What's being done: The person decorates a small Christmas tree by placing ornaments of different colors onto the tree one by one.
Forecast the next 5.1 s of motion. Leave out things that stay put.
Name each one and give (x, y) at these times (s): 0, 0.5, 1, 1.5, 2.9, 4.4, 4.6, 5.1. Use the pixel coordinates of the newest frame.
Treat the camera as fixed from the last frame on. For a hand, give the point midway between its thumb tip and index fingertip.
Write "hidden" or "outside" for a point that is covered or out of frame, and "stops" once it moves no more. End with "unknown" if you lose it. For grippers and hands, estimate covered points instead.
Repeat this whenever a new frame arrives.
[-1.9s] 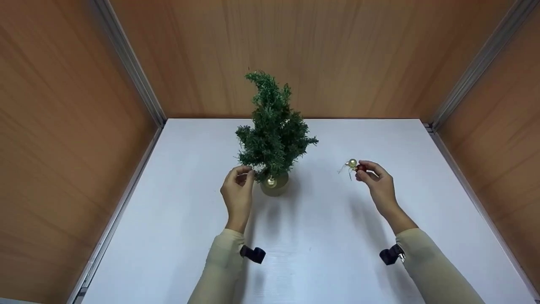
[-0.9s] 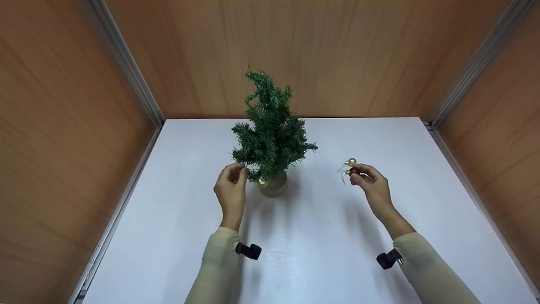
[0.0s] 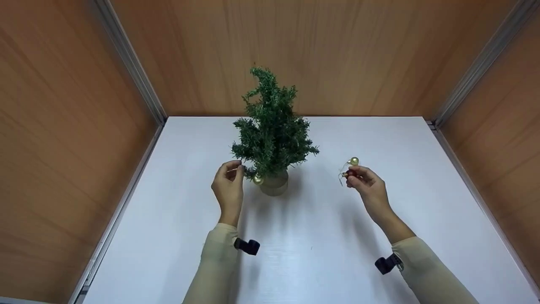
red ball ornament: (350, 174) (348, 176) (344, 176) (345, 168) (340, 169) (328, 170) (328, 169) (325, 172)
left hand: (238, 164) (237, 163) (237, 160) (239, 162) (240, 169) (246, 179) (261, 181) (283, 181)
right hand: (344, 173) (342, 175) (338, 175) (339, 169) (334, 170) (322, 170) stops

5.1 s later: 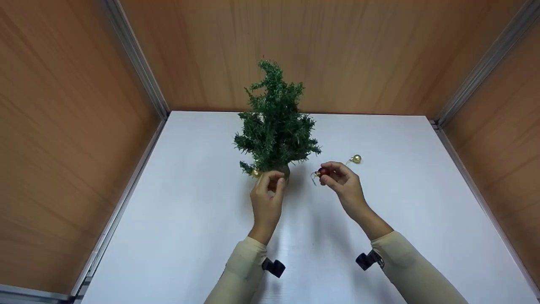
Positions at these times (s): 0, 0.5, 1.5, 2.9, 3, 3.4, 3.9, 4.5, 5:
red ball ornament: (323, 172) (319, 172) (314, 173) (314, 176) (314, 176) (312, 179) (310, 181) (304, 185) (303, 190)
left hand: (280, 177) (285, 177) (301, 177) stops
right hand: (317, 172) (313, 172) (309, 173) (308, 175) (308, 176) (307, 178) (304, 181) (301, 185) (305, 179)

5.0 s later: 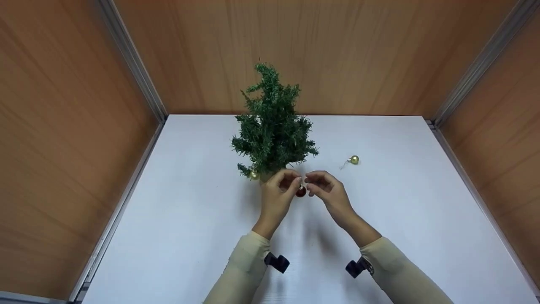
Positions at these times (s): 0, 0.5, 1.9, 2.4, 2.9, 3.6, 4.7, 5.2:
red ball ornament: (300, 192) (301, 192) (297, 195) (297, 193) (295, 188) (290, 183) (286, 167) (286, 164)
left hand: (297, 178) (298, 178) (295, 178) (294, 177) (291, 174) (285, 170) (278, 155) (277, 153)
right hand: (302, 180) (300, 178) (294, 181) (295, 178) (291, 172) (286, 166) (283, 152) (283, 151)

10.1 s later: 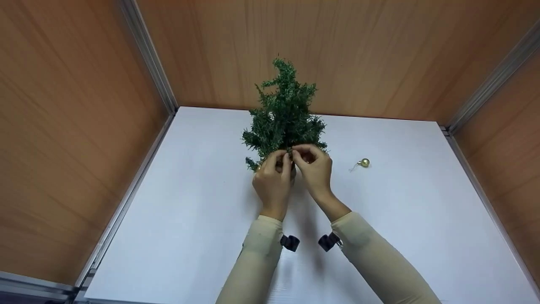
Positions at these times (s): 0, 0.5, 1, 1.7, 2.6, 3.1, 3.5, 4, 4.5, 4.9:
left hand: (282, 153) (282, 153) (280, 154) (271, 155) (253, 153) stops
right hand: (289, 150) (290, 150) (295, 150) (306, 149) (318, 149) (333, 149) (347, 149) (353, 149) stops

